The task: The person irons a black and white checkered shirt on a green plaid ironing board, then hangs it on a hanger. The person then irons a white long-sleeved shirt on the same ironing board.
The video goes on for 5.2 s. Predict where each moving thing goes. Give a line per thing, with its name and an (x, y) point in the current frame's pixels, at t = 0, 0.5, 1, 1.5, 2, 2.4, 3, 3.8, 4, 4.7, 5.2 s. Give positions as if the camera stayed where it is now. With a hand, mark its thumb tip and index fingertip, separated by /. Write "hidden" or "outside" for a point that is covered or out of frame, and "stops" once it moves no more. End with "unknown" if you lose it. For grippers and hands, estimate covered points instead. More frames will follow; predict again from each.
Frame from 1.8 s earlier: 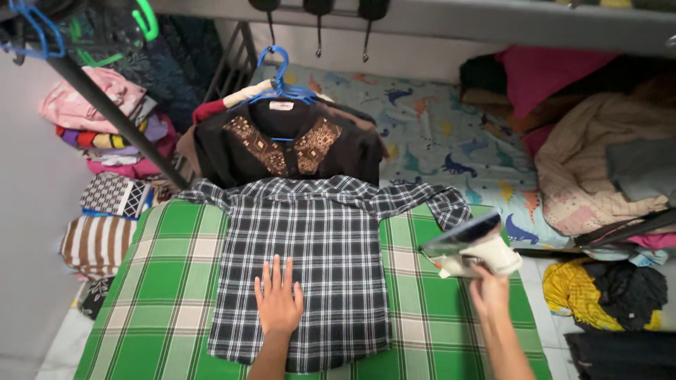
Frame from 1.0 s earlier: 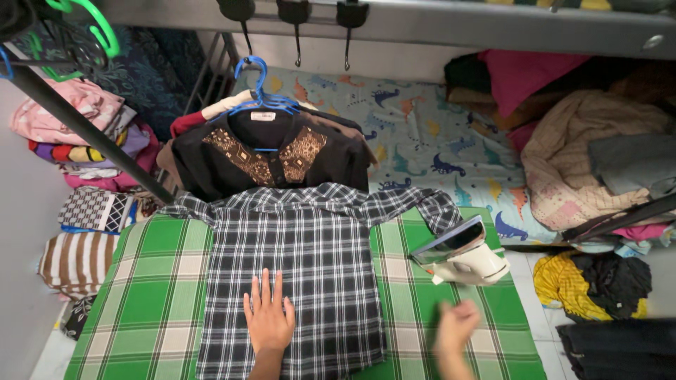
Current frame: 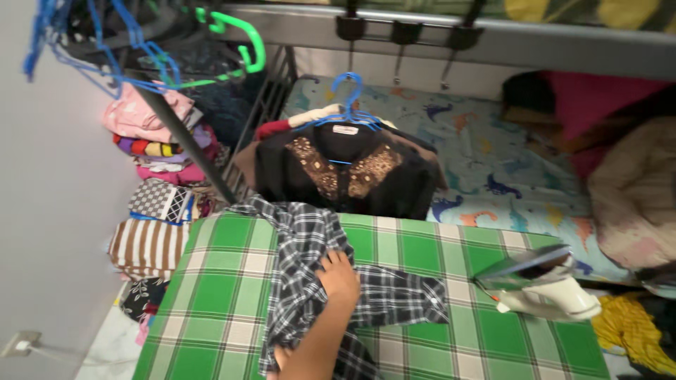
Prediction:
black and white checkered shirt: (315, 283) (330, 301) (327, 287) (243, 247) (156, 214) (106, 240) (134, 240) outside outside (330, 273) outside
blue wire hanger: hidden hidden hidden hidden (242, 69) (280, 101) (398, 100) (612, 224) (644, 182) outside (310, 25)
left hand: (358, 274)/(336, 251) (306, 254)/(293, 262) (282, 248)/(284, 245) (252, 158)/(256, 147) (123, 51)/(127, 46) (25, 48)/(42, 28) (34, 8)/outside outside outside outside (152, 106)/(173, 63)
right hand: (315, 343)/(309, 339) (347, 167)/(340, 170) outside (178, 11)/(188, 6) (272, 2)/(282, 4) (333, 74)/(339, 64) (570, 84)/(549, 51) outside outside (520, 59)/(505, 66) outside

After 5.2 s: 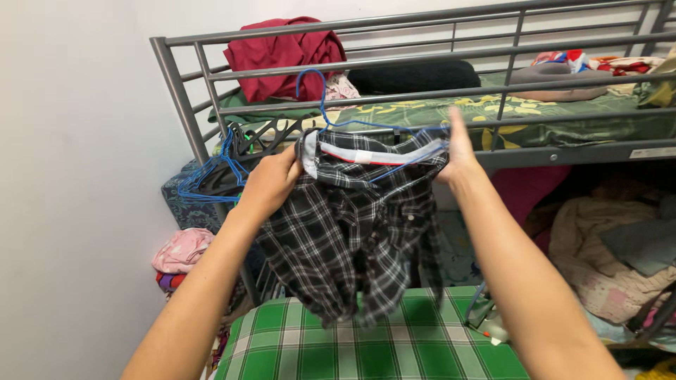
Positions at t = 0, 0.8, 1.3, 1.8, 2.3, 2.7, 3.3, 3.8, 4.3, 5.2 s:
black and white checkered shirt: (354, 227) (356, 240) (364, 260) (362, 239) (338, 269) (324, 284) (345, 256) (351, 268) (335, 278) (387, 213)
blue wire hanger: (338, 142) (346, 164) (325, 170) (340, 187) (325, 195) (337, 210) (325, 208) (330, 205) (339, 218) (396, 156)
left hand: (299, 161)/(301, 154) (332, 143)/(337, 154) (304, 156)/(314, 159) (335, 177)/(332, 180) (319, 172)/(317, 182) (329, 200)/(330, 193) (324, 190)/(313, 193) (318, 180)/(311, 180) (334, 185)/(331, 186) (311, 186)/(315, 177)
right hand: (446, 111)/(422, 122) (427, 154)/(436, 144) (432, 182)/(437, 158) (440, 154)/(434, 144) (402, 194)/(394, 191) (391, 210)/(380, 210) (363, 193)/(366, 179) (404, 177)/(396, 186) (375, 187)/(362, 170) (381, 89)/(381, 97)

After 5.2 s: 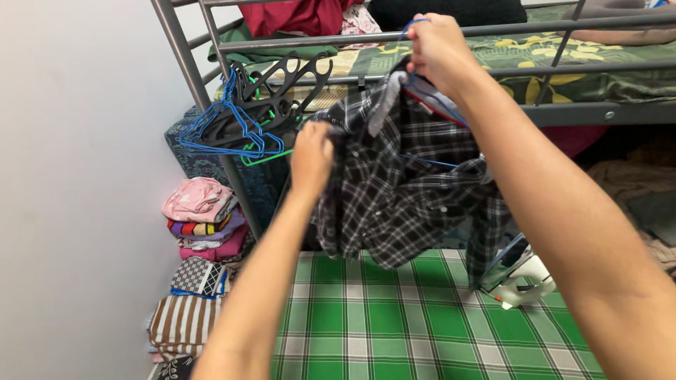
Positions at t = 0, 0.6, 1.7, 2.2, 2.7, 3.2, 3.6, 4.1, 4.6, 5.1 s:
black and white checkered shirt: (407, 174) (374, 231) (395, 211) (404, 201) (412, 211) (397, 200) (415, 206) (376, 208) (365, 221) (356, 199)
blue wire hanger: (423, 111) (406, 134) (382, 106) (396, 84) (390, 109) (394, 97) (427, 96) (397, 121) (371, 132) (367, 96)
left hand: (326, 141)/(330, 131) (304, 135)/(305, 142) (304, 89)/(314, 99) (309, 72)/(294, 60) (343, 88)/(343, 96) (340, 67)/(333, 61) (366, 75)/(364, 83) (343, 97)/(349, 101) (325, 112)/(336, 113) (350, 90)/(338, 88)
right hand: (414, 28)/(412, 37) (423, 63)/(414, 69) (369, 29)/(364, 29) outside (358, 30)/(358, 18) (353, 14)/outside outside (426, 98)/(420, 114) (398, 129)/(395, 132) (399, 99)/(410, 89)

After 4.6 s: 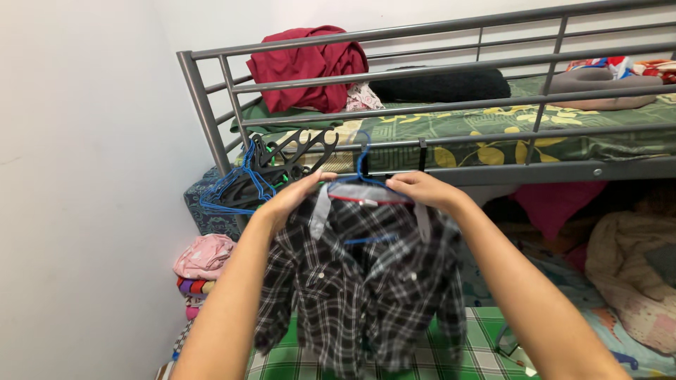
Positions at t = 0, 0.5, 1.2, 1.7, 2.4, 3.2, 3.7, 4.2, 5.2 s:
black and white checkered shirt: (364, 277) (354, 255) (352, 234) (390, 251) (373, 283) (403, 263) (404, 269) (396, 280) (392, 275)
blue wire hanger: (364, 192) (359, 162) (353, 128) (362, 152) (388, 226) (387, 229) (395, 233) (391, 243) (391, 230)
left hand: (322, 178)/(332, 178) (343, 159)/(333, 156) (316, 145)/(295, 131) (327, 159)/(301, 123) (362, 226)/(364, 223) (366, 223)/(365, 220) (378, 224)/(373, 226) (364, 253)/(359, 246) (318, 274)/(308, 262)
right hand: (389, 188)/(388, 191) (387, 163)/(395, 155) (362, 119)/(365, 123) (368, 143)/(369, 144) (367, 322)/(366, 323) (366, 296)/(372, 279) (390, 308)/(391, 303) (454, 281)/(464, 267) (457, 264)/(465, 257)

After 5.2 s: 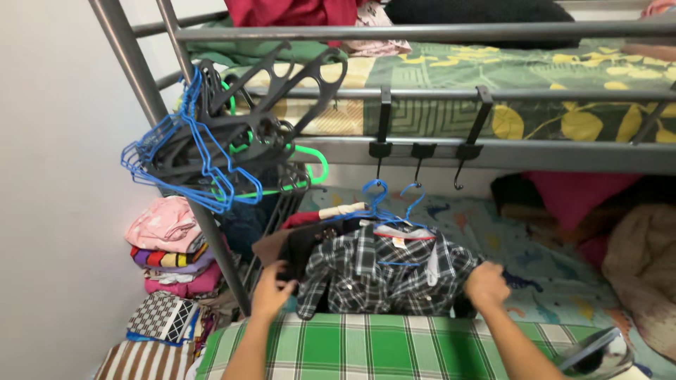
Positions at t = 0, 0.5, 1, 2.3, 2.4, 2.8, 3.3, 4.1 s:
black and white checkered shirt: (389, 274) (381, 280) (363, 283) stops
left hand: (295, 282)/(283, 262) (293, 257)/(293, 252) (331, 305)/(340, 274) outside outside outside outside outside
right hand: (474, 278)/(485, 269) (466, 275)/(469, 245) (419, 320)/(401, 283) outside outside outside outside outside

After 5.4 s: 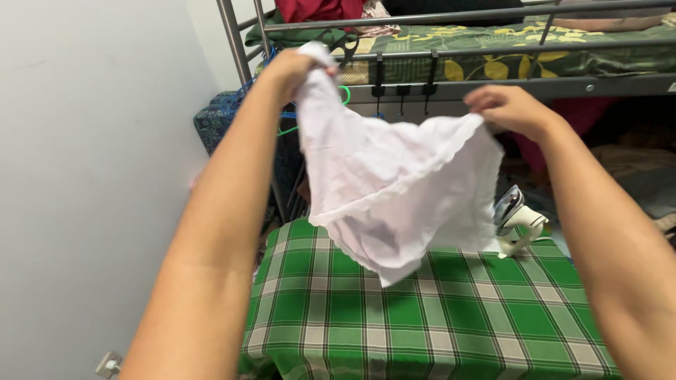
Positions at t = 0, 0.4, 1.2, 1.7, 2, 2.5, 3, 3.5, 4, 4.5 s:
white long-sleeved shirt: (396, 185) (389, 188) (380, 192) (367, 213) (381, 190) (411, 194) (399, 181) (396, 283) (373, 287) (372, 296)
left hand: (322, 63)/(330, 65) (400, 77)/(396, 60) (357, 147)/(360, 146) (373, 153)/(378, 133) (340, 142)/(343, 131) (332, 158)/(335, 144) (326, 68)/(332, 57) (332, 219)/(334, 219) (381, 238)/(358, 235) (377, 242)/(373, 246)
right hand: (476, 118)/(467, 99) (394, 89)/(387, 83) (451, 140)/(471, 107) (387, 154)/(392, 151) (417, 110)/(424, 110) (433, 156)/(435, 151) (503, 86)/(486, 89) (437, 224)/(445, 222) (390, 266)/(385, 266) (417, 262)/(423, 265)

